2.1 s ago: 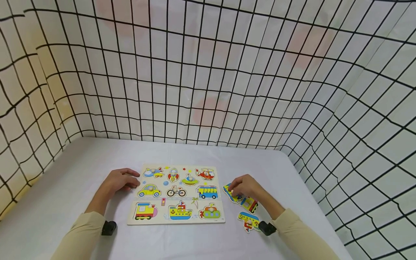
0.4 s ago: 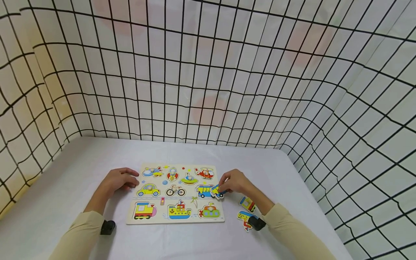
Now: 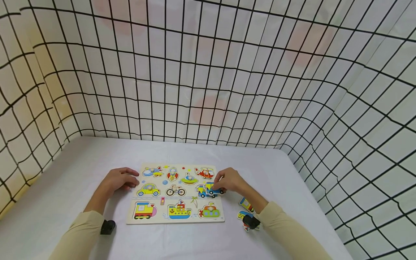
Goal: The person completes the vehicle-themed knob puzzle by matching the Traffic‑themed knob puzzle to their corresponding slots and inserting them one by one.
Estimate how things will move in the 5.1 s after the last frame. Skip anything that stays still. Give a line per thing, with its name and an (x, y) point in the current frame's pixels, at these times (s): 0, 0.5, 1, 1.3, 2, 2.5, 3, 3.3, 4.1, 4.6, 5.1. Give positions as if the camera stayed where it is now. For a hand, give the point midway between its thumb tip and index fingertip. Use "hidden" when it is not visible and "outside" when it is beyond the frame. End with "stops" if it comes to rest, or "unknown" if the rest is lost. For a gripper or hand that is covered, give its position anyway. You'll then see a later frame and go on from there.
right hand: (216, 186) (209, 188) (208, 189) (208, 190) (221, 187) (236, 192) (242, 203) (243, 208) (245, 212) stops

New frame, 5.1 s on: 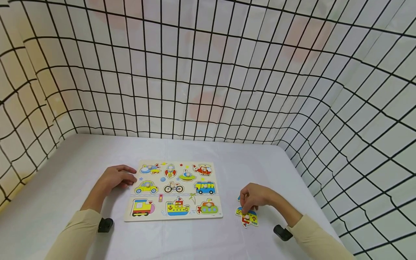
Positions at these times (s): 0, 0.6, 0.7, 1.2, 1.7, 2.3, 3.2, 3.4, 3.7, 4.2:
yellow and blue ship puzzle piece: (247, 216) (247, 216) (247, 216) (247, 216) (242, 214) (237, 209) stops
right hand: (245, 209) (248, 215) (248, 215) (248, 215) (244, 213) (237, 208) (238, 206) stops

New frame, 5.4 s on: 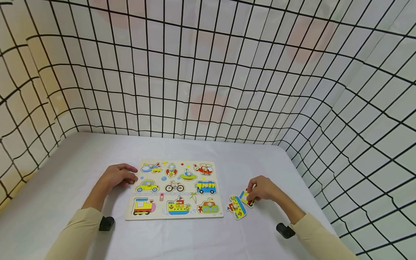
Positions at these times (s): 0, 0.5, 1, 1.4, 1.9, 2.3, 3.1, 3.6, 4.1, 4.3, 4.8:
yellow and red train puzzle piece: (248, 199) (232, 187) (199, 186) (176, 196) (155, 201) (148, 205) (144, 205) stops
right hand: (251, 195) (235, 184) (202, 183) (179, 193) (161, 199) (154, 203) (147, 204) (146, 207) (146, 206) (153, 205) (180, 193)

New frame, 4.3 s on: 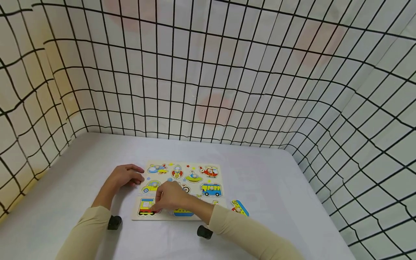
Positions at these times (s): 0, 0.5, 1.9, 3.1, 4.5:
yellow and blue ship puzzle piece: (239, 209) (239, 209) (239, 209) (241, 213) (232, 199)
right hand: (159, 206) (185, 194) (244, 198) (240, 205) (231, 196)

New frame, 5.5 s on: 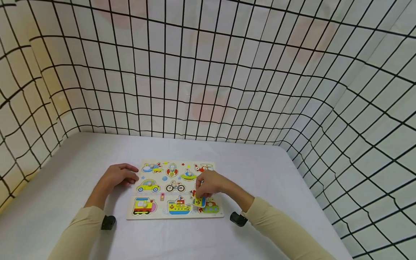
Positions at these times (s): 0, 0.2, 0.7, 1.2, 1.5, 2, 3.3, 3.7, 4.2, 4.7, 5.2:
yellow and blue ship puzzle piece: (200, 199) (194, 202) (185, 207) (184, 207) (183, 207) (181, 207) (182, 212) (180, 209) stops
right hand: (200, 195) (195, 197) (189, 202) (187, 203) (187, 204) (184, 206) (185, 210) (183, 208) (183, 206) (182, 206) (184, 199)

